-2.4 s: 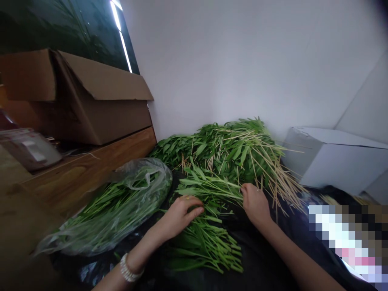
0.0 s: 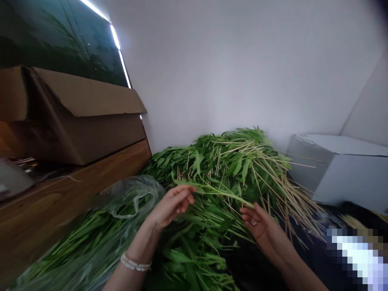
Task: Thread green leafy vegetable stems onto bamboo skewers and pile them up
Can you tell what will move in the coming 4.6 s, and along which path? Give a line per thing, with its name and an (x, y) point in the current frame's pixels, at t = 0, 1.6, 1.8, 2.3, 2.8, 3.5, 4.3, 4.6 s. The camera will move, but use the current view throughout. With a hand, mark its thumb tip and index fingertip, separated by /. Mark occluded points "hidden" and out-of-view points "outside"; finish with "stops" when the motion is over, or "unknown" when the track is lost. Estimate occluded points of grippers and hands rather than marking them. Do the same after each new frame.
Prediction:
green leafy vegetable stem: (217, 192) (218, 205) (218, 205) (218, 208) (216, 207) (219, 211) (216, 205) (219, 210)
bunch of short leafy sprigs: hidden hidden hidden hidden (165, 190) (185, 213) (163, 194) (187, 203)
right hand: (252, 204)/(247, 206) (251, 205)/(246, 205) (249, 206)/(244, 206) (245, 209)/(239, 210) (249, 207)/(243, 206) (245, 210)/(237, 210) (249, 208)/(243, 206) (246, 212)/(239, 209)

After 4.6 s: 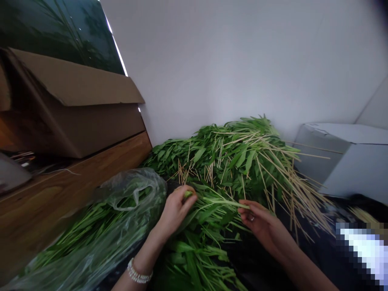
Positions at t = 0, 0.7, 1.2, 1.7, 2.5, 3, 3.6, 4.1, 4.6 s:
green leafy vegetable stem: (221, 204) (224, 207) (220, 205) (222, 204) (224, 209) (226, 203) (222, 212) (219, 210) (225, 204)
bunch of short leafy sprigs: (187, 196) (197, 210) (192, 200) (178, 188) (201, 214) (167, 190) (201, 215) (199, 209) (169, 188)
left hand: (194, 195)/(196, 196) (205, 210)/(210, 204) (197, 201)/(203, 202) (182, 185)/(187, 189) (206, 209)/(206, 209) (179, 187)/(183, 192) (212, 213)/(213, 208) (204, 207)/(208, 208) (176, 181)/(180, 183)
right hand: (250, 206)/(242, 202) (248, 207)/(240, 206) (239, 210)/(230, 207) (244, 209)/(236, 203) (242, 210)/(232, 207) (243, 210)/(235, 205) (234, 216)/(229, 210) (232, 219)/(225, 217) (238, 212)/(234, 212)

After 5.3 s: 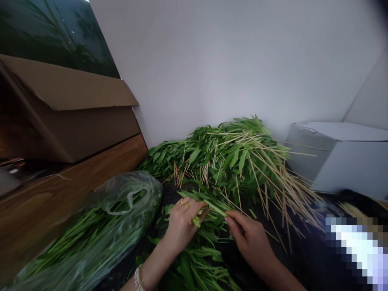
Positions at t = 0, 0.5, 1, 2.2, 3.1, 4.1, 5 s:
green leafy vegetable stem: (218, 210) (222, 218) (220, 218) hidden hidden hidden hidden
green leafy vegetable stem: hidden hidden hidden hidden (220, 181) (216, 204) (216, 207)
bunch of short leafy sprigs: (196, 221) (206, 238) (205, 233) (188, 214) (202, 242) hidden hidden
left hand: (206, 211)/(207, 207) (213, 224)/(213, 226) (214, 221)/(221, 213) (202, 212)/(201, 209) (212, 213)/(217, 214) (204, 203)/(208, 200) (202, 201)/(202, 197)
right hand: (228, 219)/(224, 219) (230, 217)/(225, 217) (226, 223)/(221, 220) (226, 227)/(233, 239) (247, 202)/(245, 203) (236, 214)/(233, 211) (235, 213)/(229, 208)

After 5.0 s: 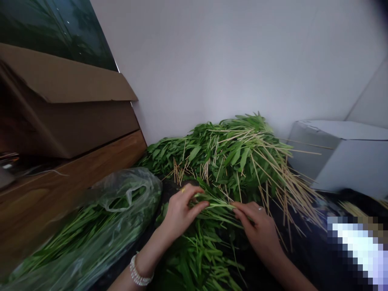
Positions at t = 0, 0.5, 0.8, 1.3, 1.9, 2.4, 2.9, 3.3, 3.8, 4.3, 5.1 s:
green leafy vegetable stem: (217, 205) (218, 209) (215, 208) (220, 210) (225, 217) (222, 211) (219, 215) (217, 213) (222, 219) hidden hidden
bunch of short leafy sprigs: hidden (201, 209) (184, 192) (203, 214) (213, 223) (207, 214) (203, 218) (182, 187) (212, 223) (202, 206) (210, 211)
left hand: (203, 199)/(203, 195) (206, 209)/(211, 210) (190, 192)/(194, 197) (214, 212)/(214, 206) (218, 219)/(218, 217) (211, 211)/(213, 210) (209, 215)/(212, 216) (187, 186)/(191, 193) (215, 222)/(220, 217) (205, 206)/(209, 210) (215, 211)/(218, 213)
right hand: (236, 211)/(231, 206) (234, 214)/(227, 208) (231, 214)/(226, 212) (231, 215)/(226, 213) (235, 212)/(233, 217) (229, 216)/(230, 213) (230, 218)/(227, 223) (230, 216)/(229, 223) (227, 220)/(225, 227) (228, 221)/(225, 227) (240, 209)/(235, 214)

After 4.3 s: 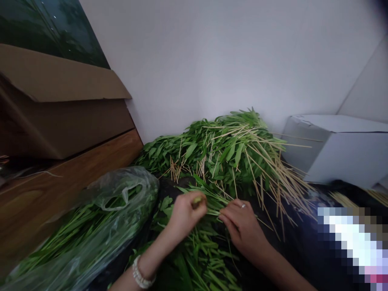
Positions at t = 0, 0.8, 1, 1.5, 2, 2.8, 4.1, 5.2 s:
bunch of short leafy sprigs: (197, 201) (205, 206) (200, 199) (171, 187) (188, 199) (189, 198) (193, 205) (187, 194)
left hand: (200, 202)/(204, 205) (209, 206)/(213, 207) (213, 208)/(211, 197) (177, 181)/(183, 184) (196, 195)/(199, 193) (190, 200)/(195, 198) (198, 202)/(202, 199) (194, 192)/(197, 193)
right hand: (222, 215)/(220, 221) (234, 203)/(229, 208) (234, 206)/(232, 207) (234, 203)/(232, 203) (236, 202)/(234, 202) (231, 208)/(226, 208) stops

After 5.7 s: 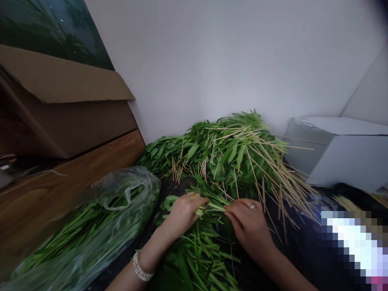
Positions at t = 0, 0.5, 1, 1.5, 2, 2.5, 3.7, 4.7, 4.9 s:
bunch of short leafy sprigs: (199, 212) (190, 200) (191, 200) (199, 214) (174, 189) (205, 216) (203, 210) (197, 214) (204, 221)
left hand: (206, 207)/(210, 204) (191, 198)/(196, 199) (199, 196)/(201, 194) (203, 209)/(206, 208) (185, 189)/(189, 191) (213, 209)/(214, 206) (210, 207)/(209, 217) (206, 213)/(205, 221) (211, 220)/(210, 228)
right hand: (229, 211)/(224, 212) (229, 211)/(225, 212) (228, 210)/(223, 211) (228, 211)/(223, 209) (230, 210)/(225, 213) (226, 214)/(221, 216) (225, 212)/(221, 221) (213, 249)/(202, 248) (209, 258)/(197, 264)

